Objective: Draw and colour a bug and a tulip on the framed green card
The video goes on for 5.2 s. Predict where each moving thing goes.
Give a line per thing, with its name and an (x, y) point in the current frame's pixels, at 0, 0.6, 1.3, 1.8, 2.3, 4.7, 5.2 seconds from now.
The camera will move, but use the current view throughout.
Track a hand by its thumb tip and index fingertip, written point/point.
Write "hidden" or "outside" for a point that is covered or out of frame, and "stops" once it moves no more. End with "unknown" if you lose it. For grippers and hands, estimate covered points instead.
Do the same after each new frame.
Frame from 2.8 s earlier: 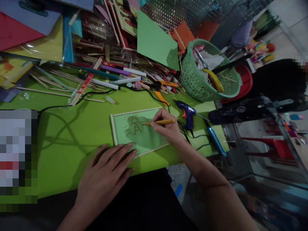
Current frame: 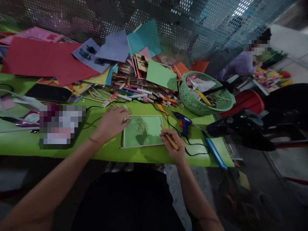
framed green card: (143, 131) (144, 131) (146, 130) (146, 132) (146, 131) (146, 141) (143, 150)
orange pen: (170, 140) (173, 143) (177, 137) (177, 137) (176, 136) (176, 139) (180, 141)
left hand: (129, 119)/(131, 113) (130, 114)/(130, 114) (128, 110)/(126, 106) (125, 108)/(128, 110) (126, 104)/(125, 113) unknown
right hand: (164, 138)/(163, 133) (166, 142)/(165, 135) (169, 138)/(174, 127) (168, 137)/(174, 127) (168, 136)/(173, 126) (168, 139)/(173, 130) (171, 140)/(176, 130)

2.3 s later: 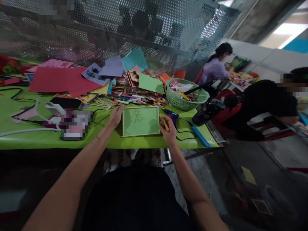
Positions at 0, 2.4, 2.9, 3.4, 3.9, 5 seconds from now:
framed green card: (141, 121) (142, 126) (139, 129) (135, 131) stops
orange pen: (165, 124) (166, 126) (168, 127) (166, 122) (166, 124) (146, 124)
clear pen cap: (124, 109) (124, 109) (124, 109) (124, 109) hidden (140, 119)
right hand: (159, 125)/(162, 118) (160, 128)/(162, 120) (161, 127)/(165, 119) (168, 126)/(165, 121) (164, 126)/(164, 121) (152, 127)/(149, 124)

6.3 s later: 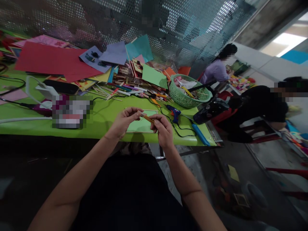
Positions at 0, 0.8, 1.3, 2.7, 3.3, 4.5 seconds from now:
orange pen: (148, 119) (145, 115) (144, 115) (139, 102) (138, 102) (141, 102)
clear pen cap: (142, 114) (140, 112) (137, 112) (133, 103) (133, 104) (136, 105)
left hand: (142, 113)/(142, 111) (140, 110)/(142, 107) (139, 110)/(140, 109) (128, 105)/(128, 102) (129, 108)/(129, 108) (126, 115)/(128, 113)
right hand: (155, 120)/(150, 118) (152, 118)/(149, 114) (149, 118)/(148, 114) (144, 103)/(141, 102) (143, 105)/(142, 105) (145, 105)/(143, 104)

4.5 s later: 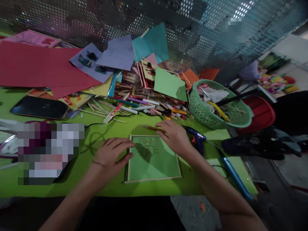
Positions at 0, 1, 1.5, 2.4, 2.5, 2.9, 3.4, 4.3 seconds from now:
white marker: (129, 110) (135, 111) (147, 152) (143, 144) (151, 148) (156, 163) (158, 170) (152, 165)
black marker cap: hidden hidden (130, 152) (124, 154) (133, 156) (137, 167) (138, 172) (135, 167)
left hand: (131, 151)/(135, 146) (128, 150)/(131, 142) (131, 154)/(135, 148) (129, 155)/(130, 152) (136, 158)/(136, 155) (141, 169)/(136, 172) (140, 172)/(140, 174) (137, 169)/(141, 164)
right hand: (159, 131)/(156, 127) (143, 113)/(142, 112) (159, 152)/(156, 150) (149, 146)/(146, 135) (151, 149)/(144, 141) (158, 163)/(151, 164) (160, 175)/(154, 172) (153, 169)/(150, 163)

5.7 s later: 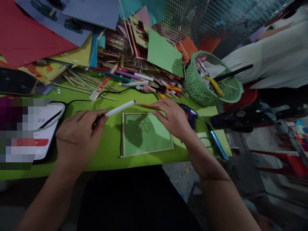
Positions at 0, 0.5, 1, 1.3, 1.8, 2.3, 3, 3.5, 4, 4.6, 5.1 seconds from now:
white marker: (119, 109) (113, 109) (131, 113) (152, 131) (156, 141) (174, 123) (158, 122) (156, 123) stops
black marker cap: (101, 117) (99, 120) (109, 124) (133, 141) (137, 149) (125, 156) hidden hidden hidden hidden hidden
left hand: (107, 119)/(106, 113) (106, 118)/(101, 111) (115, 125)/(116, 117) (140, 141)/(137, 139) (145, 150)/(134, 156) (126, 155)/(124, 156) (136, 163)/(136, 160) (135, 163)/(136, 160) (135, 163)/(137, 159) stops
right hand: (154, 113)/(149, 108) (153, 108)/(151, 106) (144, 118)/(144, 114) (150, 127)/(143, 133) (155, 135)/(150, 144) (184, 118)/(176, 121) (151, 122)/(154, 122) (149, 124)/(152, 123) stops

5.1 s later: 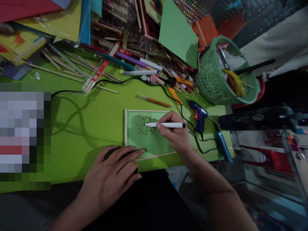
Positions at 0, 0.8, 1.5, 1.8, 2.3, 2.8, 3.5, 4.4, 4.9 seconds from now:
white marker: (166, 125) (165, 126) (165, 127) (166, 128) (166, 129) (167, 130) (167, 130) (173, 124) (173, 125)
left hand: (140, 170)/(142, 163) (140, 169)/(145, 160) (140, 169)/(142, 163) (140, 170)/(145, 160) (140, 171)/(142, 162) (140, 171)/(142, 163) (140, 171)/(139, 167) (158, 164)/(154, 163) (158, 164)/(154, 163)
right hand: (156, 125)/(160, 125) (157, 127)/(160, 126) (156, 127)/(159, 127) (157, 129)/(161, 127) (156, 130)/(159, 128) (156, 131)/(160, 129) (158, 131)/(162, 129) (165, 124)/(168, 124) (164, 124)/(166, 125)

